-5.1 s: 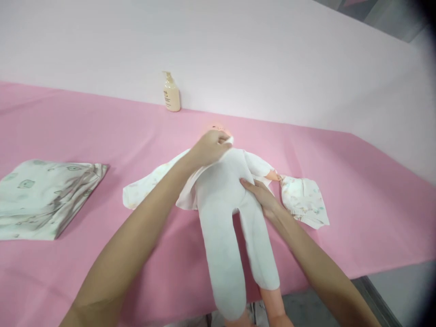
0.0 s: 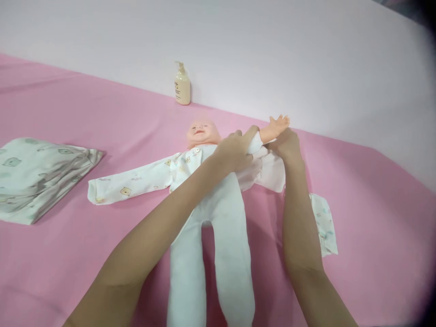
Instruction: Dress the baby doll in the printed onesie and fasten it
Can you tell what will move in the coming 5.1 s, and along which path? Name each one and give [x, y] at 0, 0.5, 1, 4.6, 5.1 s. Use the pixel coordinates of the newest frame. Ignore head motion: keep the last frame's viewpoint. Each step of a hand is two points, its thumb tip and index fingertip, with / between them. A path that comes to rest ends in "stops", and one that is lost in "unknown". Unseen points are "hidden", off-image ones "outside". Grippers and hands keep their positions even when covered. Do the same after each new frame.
baby doll with white cloth body: [213, 196] [214, 204] [215, 203] [213, 208] [219, 205]
white printed long-sleeved baby top: [189, 165] [191, 170] [189, 169] [207, 180] [211, 180]
left hand: [248, 155]/[254, 138] [249, 161]/[255, 148] [246, 158]/[248, 146] [198, 150]/[203, 137] unknown
right hand: [267, 138]/[270, 129] [286, 130]/[282, 118] [288, 132]/[279, 122] [245, 165]/[239, 163] [246, 177]/[232, 166]

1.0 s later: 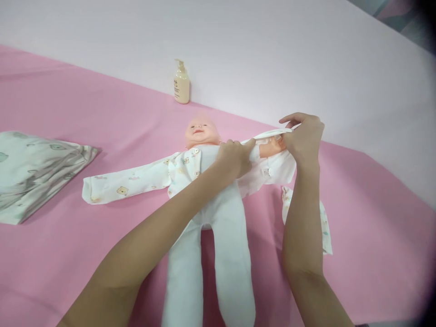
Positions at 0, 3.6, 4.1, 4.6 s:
baby doll with white cloth body: [215, 203] [214, 207] [217, 204] [214, 190]
white printed long-sleeved baby top: [188, 169] [207, 181] [211, 180] [213, 168]
left hand: [246, 159]/[248, 147] [198, 150]/[204, 137] unknown
right hand: [287, 134]/[279, 125] [245, 166]/[239, 164] [245, 178]/[231, 167] [243, 173]/[234, 157]

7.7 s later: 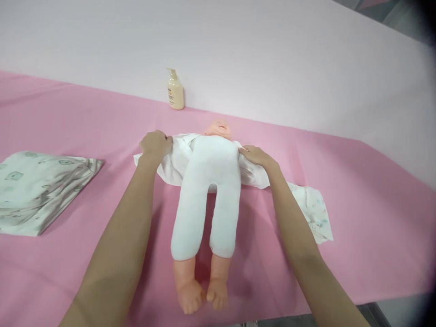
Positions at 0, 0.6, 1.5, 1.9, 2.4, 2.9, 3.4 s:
white printed long-sleeved baby top: [180, 160] [145, 185] stops
white printed baby pants: [313, 212] [307, 214] hidden hidden hidden outside [232, 260]
left hand: [173, 137]/[166, 143] [226, 110]/[227, 86] [237, 227]/[240, 191] unknown
right hand: [241, 150]/[240, 155] [300, 210]/[306, 202] [332, 264]/[294, 193] unknown

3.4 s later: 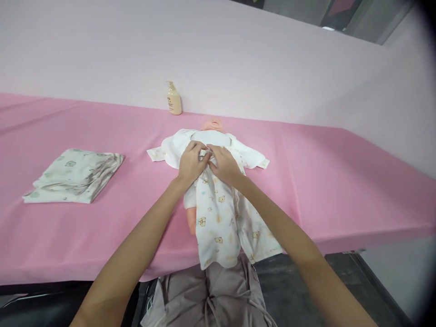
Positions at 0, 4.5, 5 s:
white printed baby pants: [226, 207] [233, 189] [234, 189]
left hand: [210, 154]/[210, 152] [223, 171]/[225, 164] [219, 182]/[225, 162]
right hand: [212, 162]/[207, 151] [218, 166]/[216, 163] [218, 169]/[215, 168]

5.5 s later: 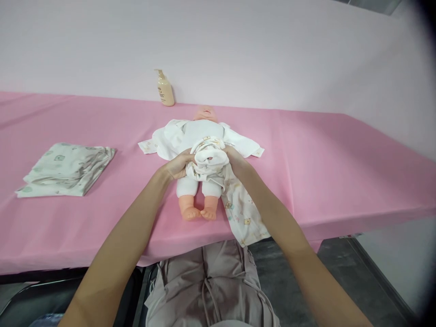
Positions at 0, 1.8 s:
left hand: [205, 163]/[215, 149] [174, 145]/[174, 140]
right hand: [208, 150]/[204, 148] [213, 137]/[212, 148]

